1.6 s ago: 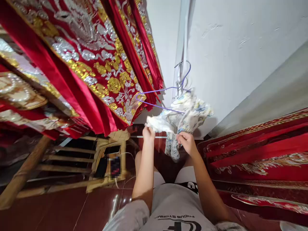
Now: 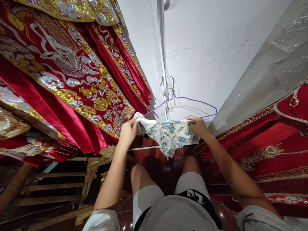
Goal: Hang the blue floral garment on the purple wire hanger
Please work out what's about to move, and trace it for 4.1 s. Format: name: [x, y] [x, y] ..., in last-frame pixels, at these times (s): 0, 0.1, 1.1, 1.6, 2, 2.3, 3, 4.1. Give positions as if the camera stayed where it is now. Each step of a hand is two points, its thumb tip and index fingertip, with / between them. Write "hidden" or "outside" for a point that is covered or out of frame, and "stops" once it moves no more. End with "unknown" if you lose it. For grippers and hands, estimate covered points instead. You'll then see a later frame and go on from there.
blue floral garment: [167, 135] [166, 134] [180, 134] [190, 139] [161, 160] [153, 150] [172, 128] [169, 124]
purple wire hanger: [174, 106] [174, 106] [172, 104] [177, 108] [155, 133] [146, 123] [168, 101] [162, 104]
left hand: [138, 121]/[141, 119] [138, 117]/[140, 117] [150, 106]/[153, 108] [165, 107]/[165, 103] [153, 122]/[150, 126] [144, 111]/[145, 118] [163, 106]/[162, 99] [167, 145]/[168, 146]
right hand: [189, 125]/[183, 123] [188, 126]/[181, 125] [201, 114]/[200, 119] unknown

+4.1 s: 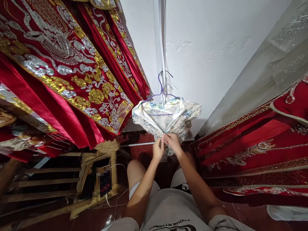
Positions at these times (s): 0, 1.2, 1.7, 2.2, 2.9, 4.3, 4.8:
blue floral garment: [167, 121] [157, 121] [168, 119] [174, 132] [164, 141] [177, 129] [178, 123]
purple wire hanger: [163, 99] [163, 99] [163, 99] [163, 99] [163, 99] [165, 99] [161, 91]
left hand: [164, 141]/[165, 142] [124, 102]/[127, 106] [131, 116]/[133, 118] [160, 128]/[162, 129] [154, 147]/[148, 149] [144, 103]/[145, 105] [149, 93]/[150, 92]
right hand: [163, 133]/[163, 138] [160, 124]/[162, 131] [165, 133]/[166, 139] [171, 131]/[169, 138] [171, 115]/[167, 110] [197, 107]/[198, 113] [178, 102]/[176, 105]

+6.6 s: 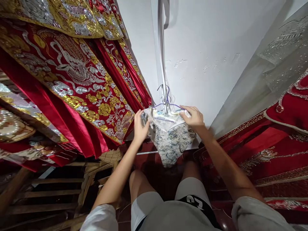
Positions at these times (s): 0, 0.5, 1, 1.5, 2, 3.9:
blue floral garment: [169, 135] [169, 129] [169, 127] [170, 128] [168, 128] [173, 152]
left hand: [150, 120]/[145, 113] [163, 123]/[163, 127] [167, 141]/[165, 139] [170, 147]/[170, 151] [174, 151]/[174, 155] [174, 142]/[176, 144]
right hand: [182, 113]/[180, 109] [167, 130]/[168, 136] [167, 136]/[168, 142] [169, 144]/[171, 148] [173, 130]/[173, 136] [179, 133]/[168, 139]

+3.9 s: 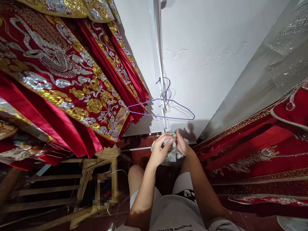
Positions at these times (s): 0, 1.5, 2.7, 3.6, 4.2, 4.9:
blue floral garment: [170, 150] [169, 136] [173, 132] [148, 149] [133, 148] [165, 133]
purple wire hanger: [163, 107] [169, 107] [165, 105] [141, 117] [141, 117] [164, 107]
left hand: [172, 140]/[174, 141] [145, 117]/[149, 112] [136, 114]/[136, 115] [140, 107]/[138, 114] [138, 101]/[139, 105] [166, 98]/[166, 101]
right hand: [177, 130]/[165, 137] [191, 119]/[188, 115] [198, 116]/[188, 121] [181, 154]/[176, 156] [173, 156]/[171, 160] [167, 134]/[169, 140]

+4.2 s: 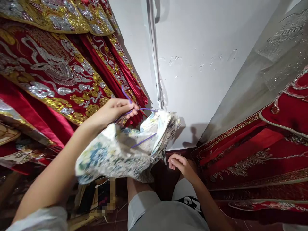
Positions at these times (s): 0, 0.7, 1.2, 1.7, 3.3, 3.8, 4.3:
blue floral garment: [129, 151] [162, 136] [162, 130] [163, 128] [166, 137] [167, 154] [160, 150]
purple wire hanger: [137, 121] [161, 111] [158, 110] stops
left hand: [135, 106]/[136, 110] [163, 102]/[163, 105] [151, 136]/[153, 133] unknown
right hand: [170, 159]/[169, 164] [165, 137]/[167, 143] [164, 145]/[165, 153] [162, 143]/[164, 150] [162, 146]/[166, 153] [164, 147]/[165, 144] [170, 127]/[167, 127]

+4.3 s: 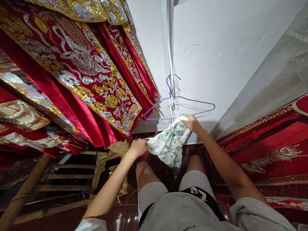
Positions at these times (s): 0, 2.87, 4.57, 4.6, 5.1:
blue floral garment: [170, 142] [180, 121] [174, 127] [173, 127] [170, 126]
purple wire hanger: [176, 107] [163, 88] [173, 94] [171, 94] [171, 100]
left hand: [149, 145]/[148, 145] [152, 108]/[146, 102] [144, 101]/[144, 97] [143, 101]/[143, 98] [159, 125]/[155, 123]
right hand: [181, 121]/[178, 120] [179, 92]/[176, 97] [188, 87]/[196, 93] [188, 88]/[196, 94] [177, 116]/[176, 105]

